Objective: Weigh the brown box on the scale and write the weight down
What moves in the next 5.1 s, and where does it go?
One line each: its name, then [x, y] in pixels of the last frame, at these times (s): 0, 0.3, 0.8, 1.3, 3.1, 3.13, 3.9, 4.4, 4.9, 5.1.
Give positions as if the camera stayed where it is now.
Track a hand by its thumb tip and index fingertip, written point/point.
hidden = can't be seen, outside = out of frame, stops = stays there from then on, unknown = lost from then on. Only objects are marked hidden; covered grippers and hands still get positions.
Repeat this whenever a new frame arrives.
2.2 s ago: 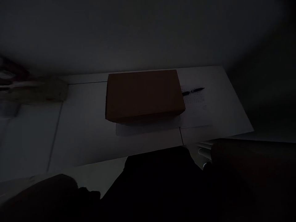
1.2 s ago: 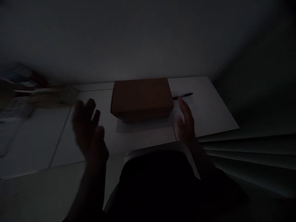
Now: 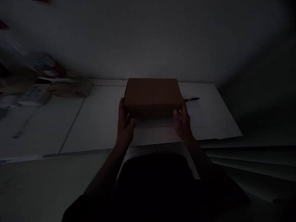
brown cardboard box: [153, 97] [141, 94] [101, 99] [86, 109] [88, 116] stops
left hand: [137, 120]/[122, 98] [123, 124]/[102, 100] [75, 140]/[30, 121] [52, 157]/outside [119, 150]/[127, 142] [127, 150]/[137, 142] [186, 152]/[188, 150] [185, 148]/[189, 145] [185, 150]/[191, 143] [185, 147]/[193, 139]
right hand: [174, 112]/[181, 96] [161, 110]/[167, 92] [122, 113]/[126, 90] [114, 121]/[108, 100] [141, 115]/[132, 113] [142, 114]/[135, 113] [164, 116]/[163, 119] [167, 113]/[165, 115] [197, 99]/[192, 96] [197, 100]/[192, 99]

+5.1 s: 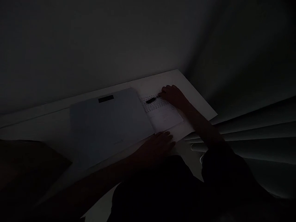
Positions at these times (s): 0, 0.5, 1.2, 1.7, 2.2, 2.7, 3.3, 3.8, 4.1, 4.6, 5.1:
black pen: [156, 97] [157, 96] [183, 87] [188, 93] [186, 94] stops
left hand: [168, 155]/[174, 142] [167, 154]/[172, 139] [168, 153]/[172, 139] [177, 124]/[179, 114] [174, 121]/[175, 116] [174, 122]/[176, 113] [173, 122]/[178, 110] stops
right hand: [165, 94]/[160, 94] [165, 93]/[160, 92] [172, 82]/[170, 89] [171, 98]/[177, 101] stops

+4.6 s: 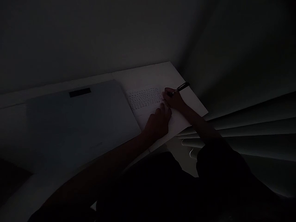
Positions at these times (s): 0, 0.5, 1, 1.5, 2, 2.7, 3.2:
black pen: [177, 91] [176, 90] [177, 95] [161, 101] [149, 101] [119, 124] [119, 124]
left hand: [165, 120]/[169, 108] [165, 120]/[169, 108] [166, 120]/[170, 109] [158, 144]/[163, 135] outside/[39, 215] unknown
right hand: [162, 93]/[168, 97] [162, 93]/[167, 98] [162, 88]/[165, 90] [159, 93]/[151, 90] [151, 96]/[142, 94] outside outside

